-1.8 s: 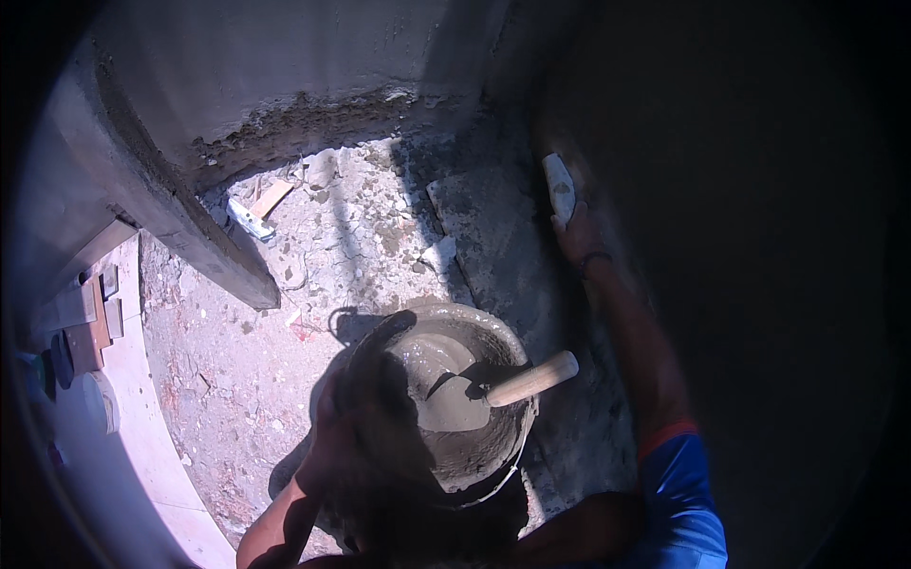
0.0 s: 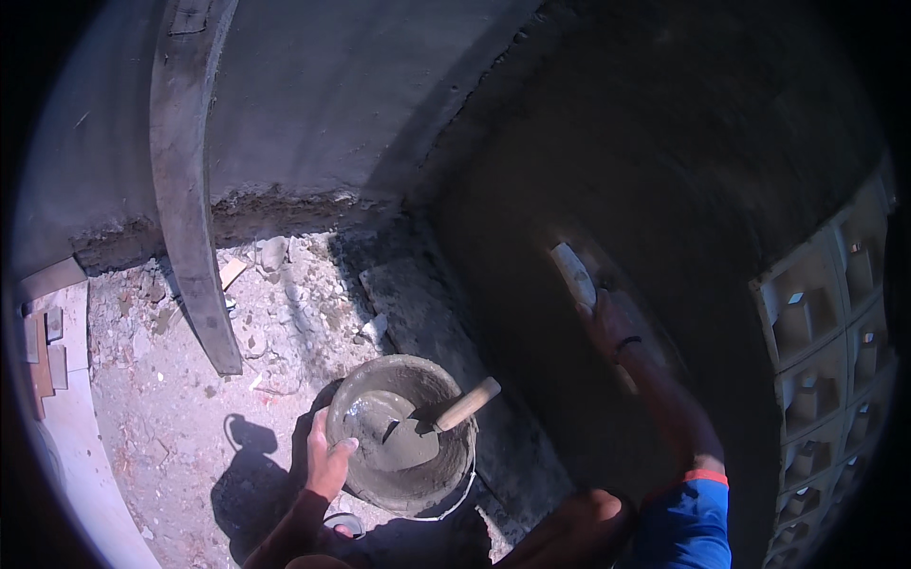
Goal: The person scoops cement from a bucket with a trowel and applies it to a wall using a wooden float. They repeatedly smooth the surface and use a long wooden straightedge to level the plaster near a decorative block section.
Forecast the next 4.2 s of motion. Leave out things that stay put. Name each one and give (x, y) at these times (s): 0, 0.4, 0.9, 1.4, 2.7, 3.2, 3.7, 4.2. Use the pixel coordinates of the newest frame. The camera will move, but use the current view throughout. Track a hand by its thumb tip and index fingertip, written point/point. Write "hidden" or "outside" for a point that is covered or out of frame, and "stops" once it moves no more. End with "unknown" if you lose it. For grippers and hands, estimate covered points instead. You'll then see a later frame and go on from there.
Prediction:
cement bucket: (400, 434) (397, 433) (393, 433) (394, 434) (395, 430) (339, 426) (366, 429) (366, 420)
metal trowel with wooden handle: (434, 427) (434, 427) (434, 427) (434, 427) (434, 427) (434, 427) (388, 435) (418, 386)
wooden plastering float: (596, 303) (638, 222) (647, 265) (668, 309) (534, 369) (471, 445) (482, 461) (482, 461)
left hand: (350, 445)/(340, 410) (345, 444)/(334, 408) (346, 442)/(337, 407) (347, 444)/(338, 410) (351, 444)/(338, 404) (299, 445)/(282, 397) (338, 418)/(337, 373) (348, 391)/(341, 347)
right hand: (579, 305)/(597, 300) (624, 215)/(641, 217) (641, 264)/(657, 265) (664, 325)/(677, 318) (528, 385)/(540, 377) (482, 432)/(480, 414) (429, 436)/(421, 419) (469, 405)/(455, 382)

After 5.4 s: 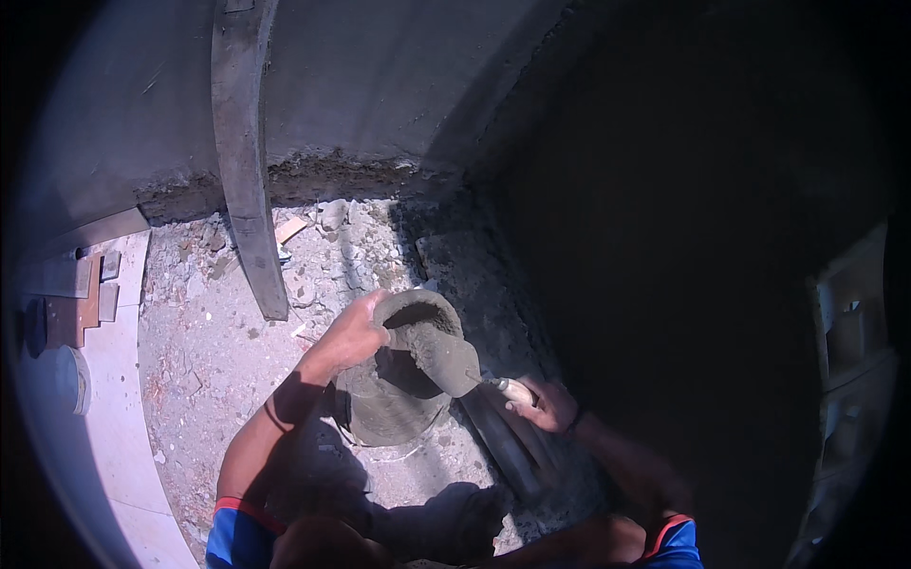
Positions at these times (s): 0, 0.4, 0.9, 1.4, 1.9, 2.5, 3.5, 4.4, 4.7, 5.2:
cement bucket: (399, 367) (397, 368) (396, 368) (375, 360) (347, 353) (346, 354) (340, 367) (341, 368) (341, 366) (344, 359)
metal trowel with wooden handle: (481, 378) (556, 284) (701, 131) (407, 376) (372, 335) stops
wooden plastering float: (508, 438) (508, 438) (508, 438) (508, 438) (501, 420) (693, 288) (570, 145) (587, 115) (563, 122) (624, 133)
left hand: (383, 335)/(396, 301) (373, 329)/(383, 294) (373, 336)/(376, 298) (338, 338)/(343, 301) (286, 370)/(275, 333) (286, 368)/(275, 334) (279, 369)/(270, 339) (279, 370)/(273, 342) (282, 362)/(278, 334) (280, 357)/(277, 331)
right hand: (512, 409)/(516, 386) (608, 341)/(619, 288) (705, 170)/(701, 168) (481, 388)/(466, 349) (521, 459)/(521, 449) (655, 341)/(659, 329) (534, 158)/(560, 162) (558, 116)/(575, 118) (525, 139)/(553, 138) (595, 135)/(610, 132)

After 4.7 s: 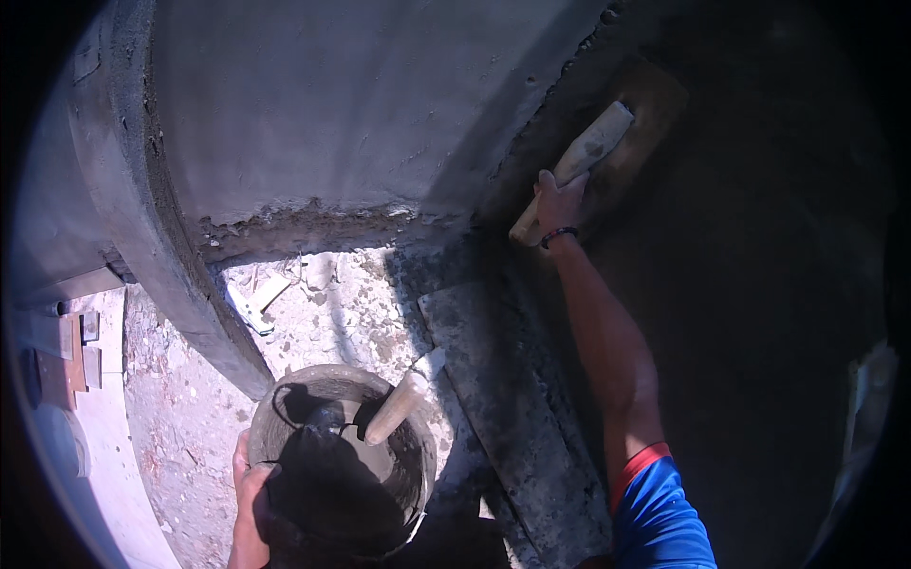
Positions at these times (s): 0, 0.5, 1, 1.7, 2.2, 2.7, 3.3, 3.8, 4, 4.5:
wooden plastering float: (598, 156) (681, 181) (623, 165) (587, 203) (633, 203) (580, 227) (596, 191) (575, 227) (576, 231) (608, 272)
left hand: (276, 464)/(268, 426) (273, 462)/(267, 424) (271, 468)/(264, 428) (279, 465)/(272, 425) (272, 460)/(267, 420) (278, 465)/(269, 426) (276, 462)/(276, 424) (271, 469)/(253, 433) (270, 470)/(251, 432) (277, 465)/(273, 424)
right hand: (546, 172)/(578, 167) (637, 174)/(653, 167) (578, 160)/(598, 159) (544, 213)/(575, 207) (584, 205)/(601, 196) (544, 226)/(560, 219) (550, 194)/(562, 185) (549, 222)/(562, 217) (546, 225)/(561, 220) (573, 280)/(586, 270)

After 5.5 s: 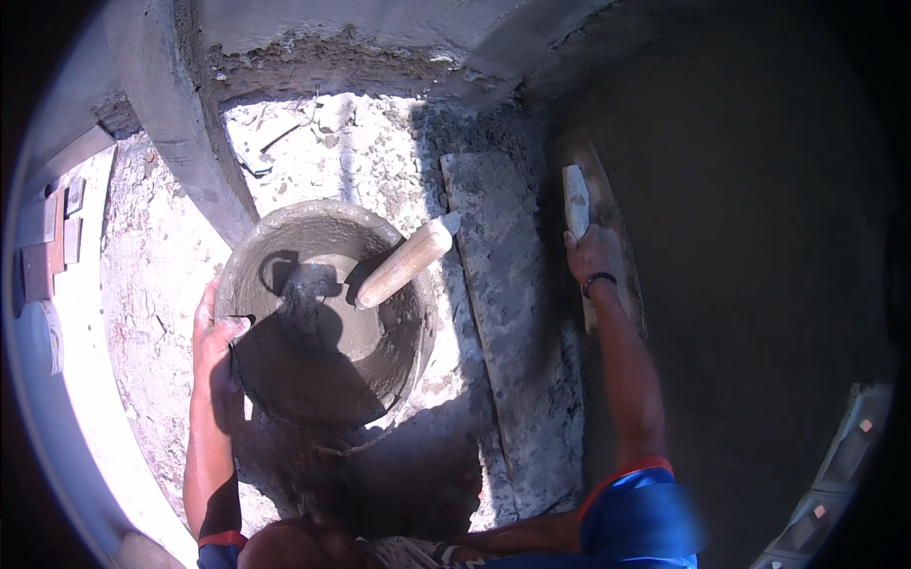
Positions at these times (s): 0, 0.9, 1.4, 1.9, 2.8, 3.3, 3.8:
wooden plastering float: (595, 235) (650, 287) (686, 259) (665, 299) (635, 190) (591, 223) (576, 214)
left hand: (240, 327)/(230, 271) (244, 315)/(240, 272) (244, 313)/(234, 264) (236, 306)/(226, 262) (237, 319)/(221, 270) (246, 315)/(242, 270) (245, 320)/(236, 271)
right hand: (569, 235)/(588, 235) (624, 299)/(643, 298) (661, 268)/(678, 268) (641, 312)/(655, 307) (610, 194)/(630, 193) (568, 225)/(586, 224) (553, 218)/(570, 218)

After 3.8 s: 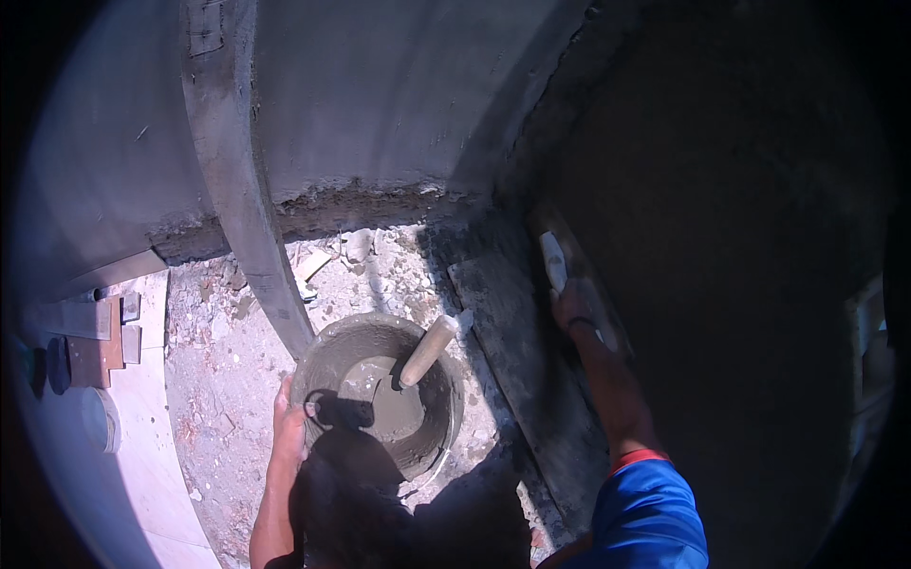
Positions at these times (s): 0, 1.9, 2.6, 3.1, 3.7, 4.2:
wooden plastering float: (572, 284) (671, 485) (612, 549) (585, 568) hidden hidden
left hand: (314, 408)/(301, 373) (247, 374)/(225, 345) (492, 404)/(464, 327) (568, 499)/(604, 438) (218, 505)/(244, 471) (266, 473)/(254, 440)
right hand: (554, 294)/(569, 289) (646, 497)/(661, 484) (587, 566)/(594, 552) outside (590, 548)/(594, 547) (573, 496)/(572, 495)

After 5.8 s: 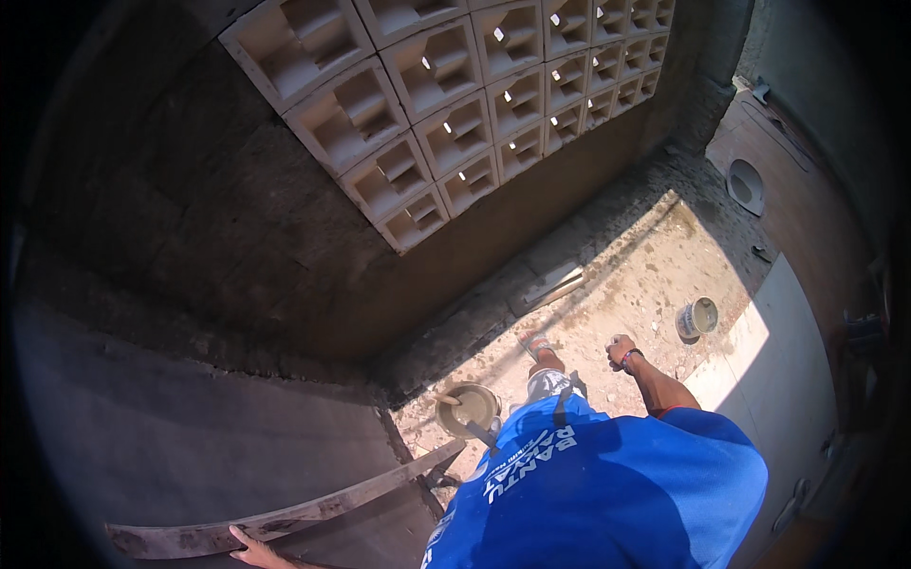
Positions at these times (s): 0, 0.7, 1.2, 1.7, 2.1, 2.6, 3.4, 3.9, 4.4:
long wooden straightedge: (299, 515) (254, 519) (212, 443) (225, 303) (308, 196) (257, 237) (243, 302) (249, 314) (247, 311)
left hand: (227, 525)/(225, 547) (229, 507)/(215, 514) (161, 335)/(107, 353) (257, 142)/(201, 150) (327, 128)/(276, 128) (321, 131)/(275, 128) (304, 163)/(255, 163) (342, 197)/(301, 195) (346, 184)/(303, 187)
right hand: (608, 349)/(608, 352) (626, 364)/(625, 365) (608, 321)/(606, 324) (531, 251)/(530, 253) (445, 237)/(442, 240) (407, 260)/(398, 284) (395, 262)/(381, 268) (397, 259)/(383, 267) (403, 257)/(391, 264)

